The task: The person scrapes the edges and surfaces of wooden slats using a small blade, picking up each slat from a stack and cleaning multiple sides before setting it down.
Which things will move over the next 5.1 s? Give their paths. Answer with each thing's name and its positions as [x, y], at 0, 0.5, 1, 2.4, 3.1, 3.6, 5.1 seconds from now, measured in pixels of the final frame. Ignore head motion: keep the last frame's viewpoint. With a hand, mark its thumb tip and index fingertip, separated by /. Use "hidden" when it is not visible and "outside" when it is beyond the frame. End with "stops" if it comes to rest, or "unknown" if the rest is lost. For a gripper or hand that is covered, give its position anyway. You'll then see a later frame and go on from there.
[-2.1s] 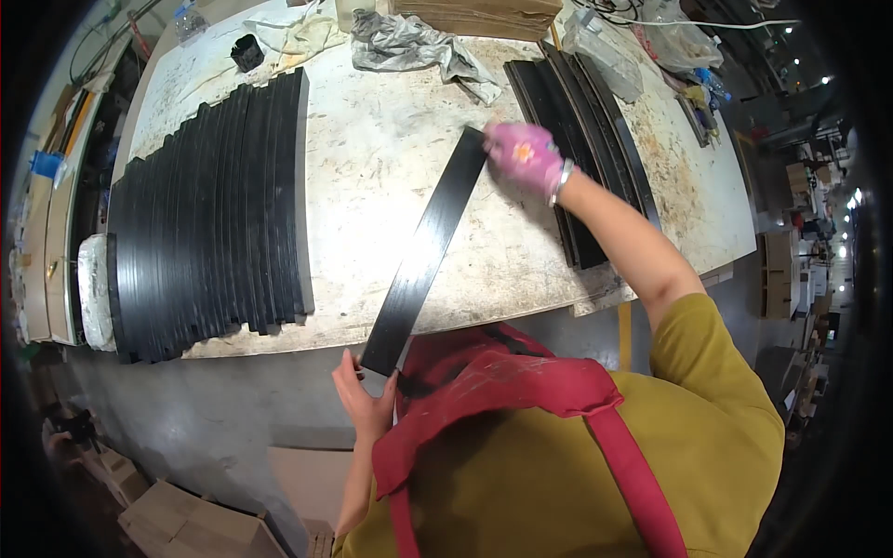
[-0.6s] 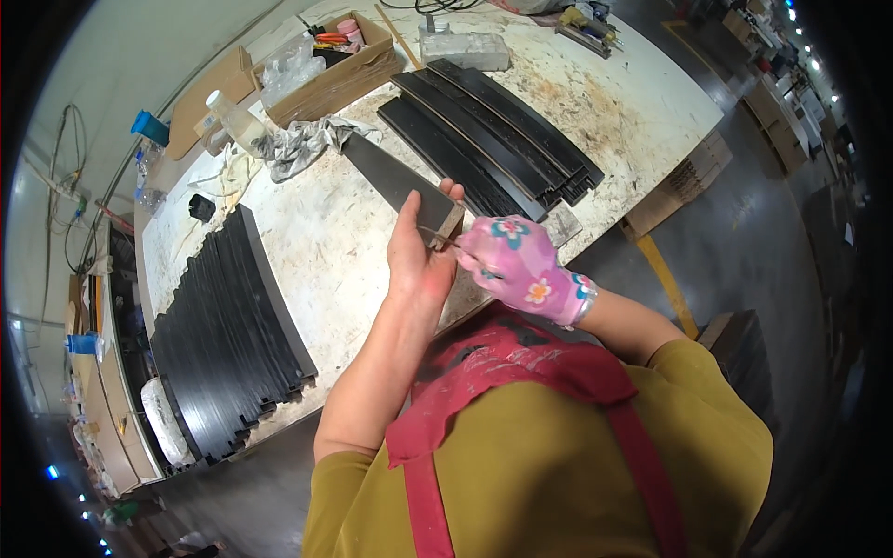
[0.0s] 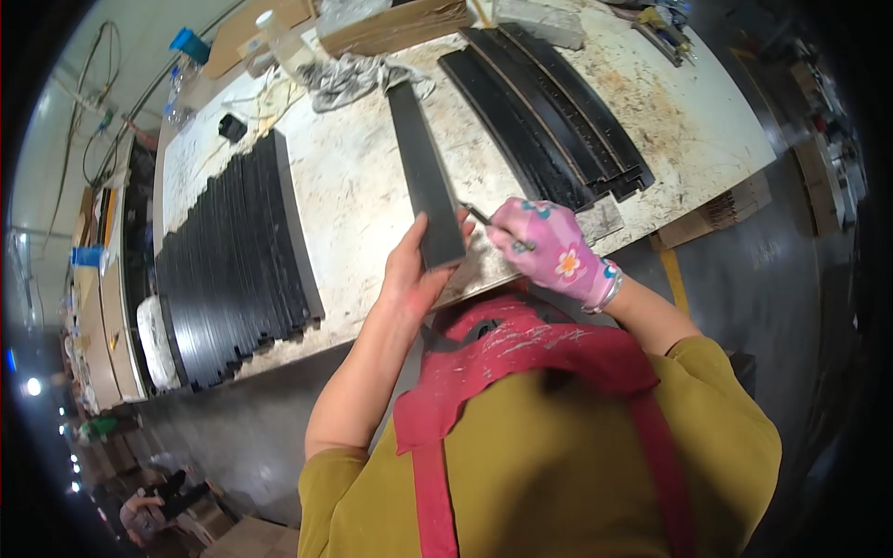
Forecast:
black wooden slat: [424, 167] [423, 156] [379, 216] [386, 257] [290, 209] [295, 218] [295, 218]
small scraping blade: [483, 219] [459, 226] [488, 218] [434, 137] [474, 182] [539, 183] [588, 127]
thin metal blade: [396, 116] [396, 116] [396, 116] [396, 116] [396, 116] [396, 116] [514, 12]
left hand: [420, 218]/[447, 214] [419, 188]/[451, 176] [372, 284]/[347, 271] [393, 316]/[358, 284] [308, 219]/[297, 227] [348, 146]/[346, 142] [492, 21]/[488, 26]
right hand: [498, 231]/[503, 228] [474, 254]/[474, 244] [496, 228]/[499, 226] [466, 148]/[452, 138] [490, 188]/[491, 195] [546, 192]/[545, 191] [595, 134]/[588, 137]

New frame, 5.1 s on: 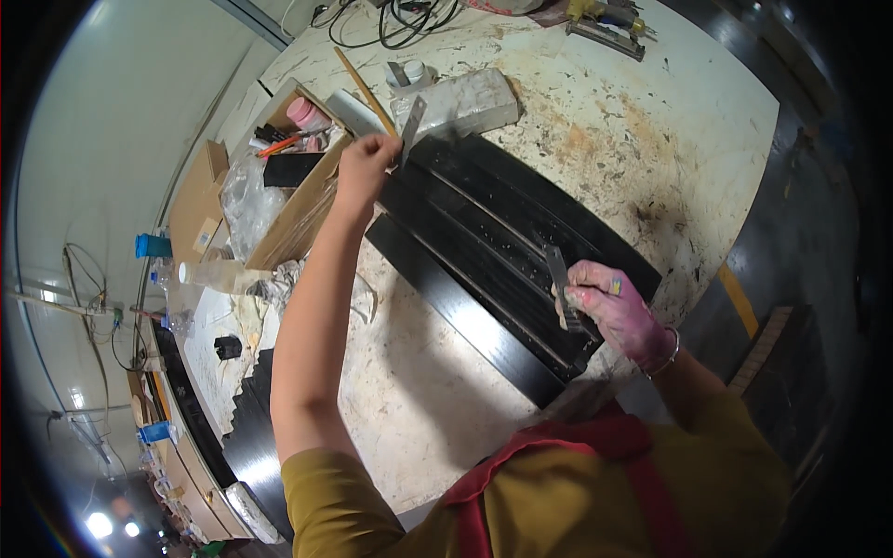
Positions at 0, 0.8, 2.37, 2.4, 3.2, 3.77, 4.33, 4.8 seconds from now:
black wooden slat: [460, 310] [460, 310] [399, 416] [400, 417] [401, 424] [403, 421] [403, 433] [405, 433]
small scraping blade: [561, 282] [531, 301] [399, 377] [393, 359] [400, 416] [404, 449] [416, 416] [426, 387]
thin metal blade: [412, 128] [426, 113] [426, 113] [426, 113] hidden hidden hidden hidden
dirty gray rag: [314, 289] [316, 287] [348, 246] stops
left hand: [396, 145]/[397, 151] [323, 290]/[298, 283] [433, 475]/[391, 468] [434, 478]/[393, 472] [443, 487]/[393, 492] [448, 481]/[406, 479] [451, 497]/[416, 493] [452, 498]/[417, 492]
right hand: [571, 292]/[563, 297] [545, 309]/[542, 309] [418, 385]/[428, 373] [409, 363]/[419, 353] [429, 476]/[436, 473] [428, 450]/[424, 448] [402, 327]/[407, 325] [439, 383]/[443, 378]

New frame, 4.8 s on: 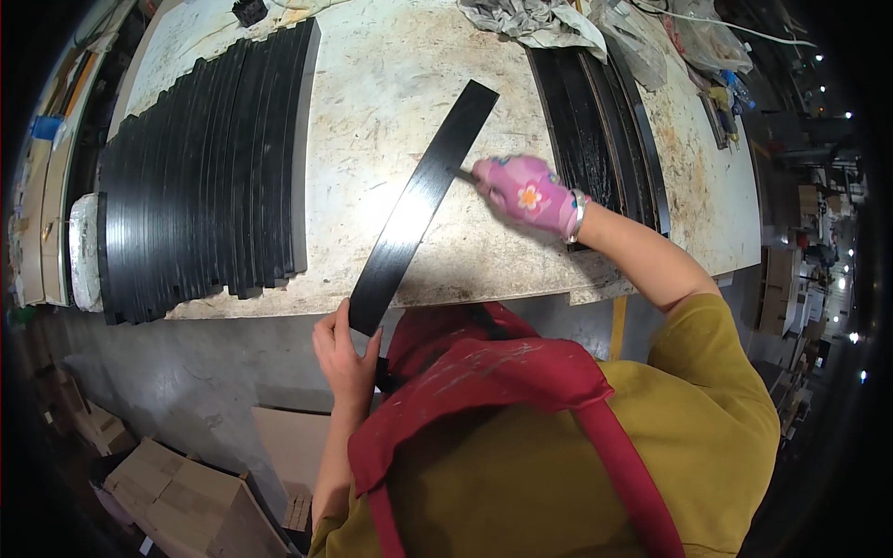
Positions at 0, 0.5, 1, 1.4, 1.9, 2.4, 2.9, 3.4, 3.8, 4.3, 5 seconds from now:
black wooden slat: [420, 202] [421, 202] [402, 205] [419, 198] [422, 201] [433, 189] [437, 192] [439, 193] [439, 194] [431, 189] [433, 189]
small scraping blade: [465, 176] [498, 58] [439, 154] [389, 248] [406, 262] [421, 227] [447, 271] [444, 280] [452, 260] [441, 260] [447, 265]
left hand: [374, 333]/[346, 300] [374, 335]/[344, 304] [351, 324]/[383, 325] [368, 324]/[404, 321] [392, 306]/[422, 308] [398, 299]/[436, 302] [406, 298]/[442, 303] [407, 298]/[444, 307] [412, 301]/[432, 300] [403, 302]/[423, 304] [381, 251]/[378, 241]
right hand: [487, 179]/[490, 180] [506, 67]/[508, 67] [448, 107]/[454, 117] [424, 221]/[415, 220] [437, 280]/[427, 273] [443, 265]/[442, 264] [462, 285]/[463, 277] [457, 290]/[464, 289] [468, 270]/[470, 263] [460, 273]/[463, 270] [465, 264]/[468, 250]

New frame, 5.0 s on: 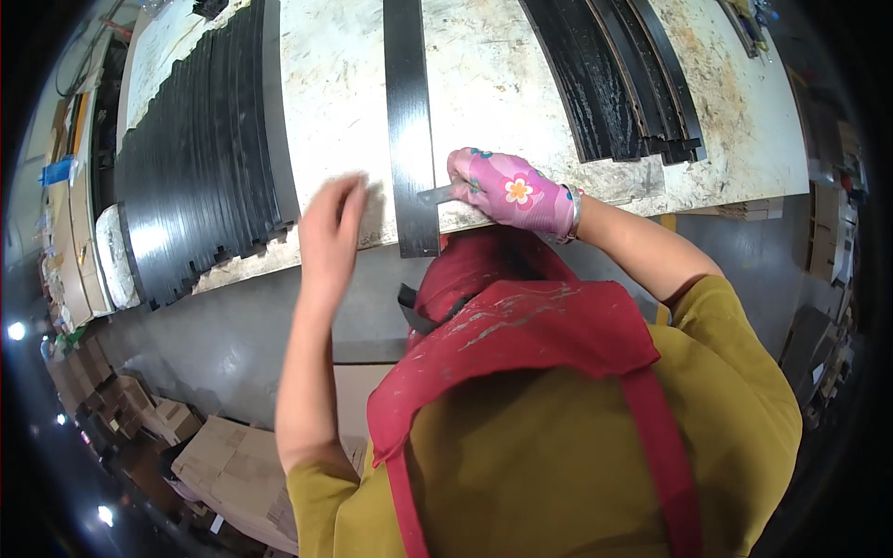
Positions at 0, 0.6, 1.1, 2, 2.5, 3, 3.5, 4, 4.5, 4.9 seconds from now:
black wooden slat: [409, 119] [400, 119] [398, 124] [399, 121] [406, 153] [399, 163] [382, 152] [394, 149] [407, 146] [403, 151]
small scraping blade: [440, 195] [408, 197] [421, 185] [448, 161] [383, 96] outside outside outside [381, 162] [403, 114]
left hand: [364, 193]/[363, 183] [409, 130]/[381, 100] [408, 127]/[379, 98] [402, 138]/[368, 109] [425, 292]/[384, 273] [408, 306]/[366, 283] [385, 288]/[351, 269] [364, 297]/[341, 273] [387, 288]/[355, 260] [388, 293]/[353, 268]
right hand: [459, 191]/[460, 176] [436, 207]/[415, 201] [438, 247]/[413, 240] [462, 166]/[457, 172] [401, 107]/[419, 117] [409, 9]/[423, 24] [410, 90]/[405, 83] outside [412, 152]/[416, 153] [392, 145]/[418, 150]

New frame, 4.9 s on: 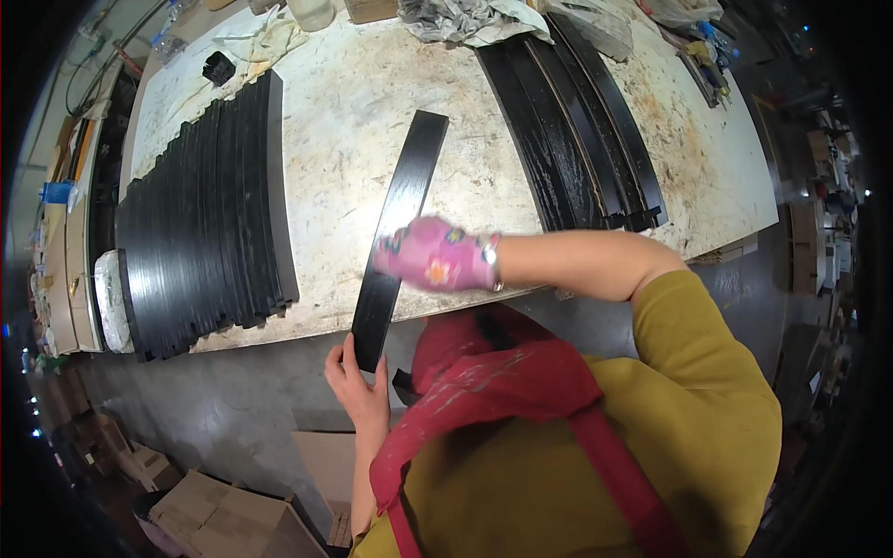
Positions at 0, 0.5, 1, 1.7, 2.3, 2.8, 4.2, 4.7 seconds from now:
black wooden slat: [395, 234] [399, 224] [294, 189] [281, 172] [283, 170] [280, 163] stops
black wooden slat: [527, 139] [527, 139] [527, 139] [527, 139] [527, 139] [527, 139] [463, 136] [436, 199]
small scraping blade: [396, 203] [429, 140] [449, 161] hidden hidden hidden [620, 145] [440, 86]
left hand: [379, 363]/[348, 339] [389, 320]/[356, 282] [293, 241]/[281, 224] [285, 210]/[265, 178] [280, 197]/[260, 174] [266, 314]/[249, 307] [446, 243]/[425, 213] [423, 318]/[386, 295]
right hand: [386, 232]/[408, 236] [443, 158]/[457, 168] [468, 168]/[472, 175] [364, 100]/[371, 96] [350, 227]/[355, 219] [371, 318]/[371, 309] [630, 162]/[625, 161] [456, 104]/[456, 102]

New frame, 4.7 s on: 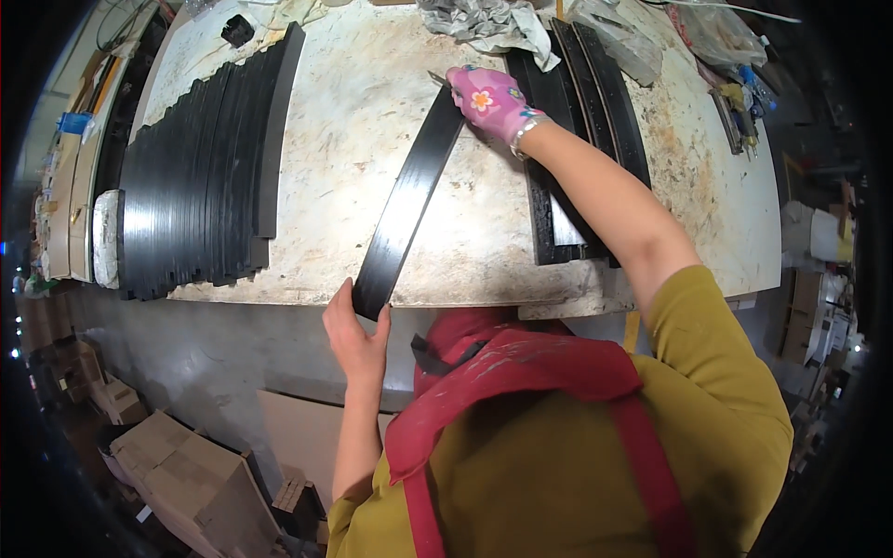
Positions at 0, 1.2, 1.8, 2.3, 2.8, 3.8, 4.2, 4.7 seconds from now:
black wooden slat: [409, 195] [406, 205] [389, 213] [390, 220] [395, 214] [388, 217] [384, 209] [388, 206]
small scraping blade: [441, 81] [381, 241] [450, 51] [436, 64] [436, 71] [384, 208] [382, 236] [381, 268]
left hand: [382, 308]/[348, 280] [383, 336]/[319, 312] [362, 336]/[373, 320] [350, 339]/[381, 342] [350, 324]/[384, 322] [340, 312]/[384, 304] [353, 316]/[364, 313] [359, 314]/[369, 310]
right hand: [453, 101]/[455, 99] [399, 265]/[402, 262] [457, 64]/[466, 61] [434, 105]/[431, 114] [454, 83]/[455, 82] [406, 225]/[413, 228] [424, 154]/[435, 158] [410, 256]/[409, 255]

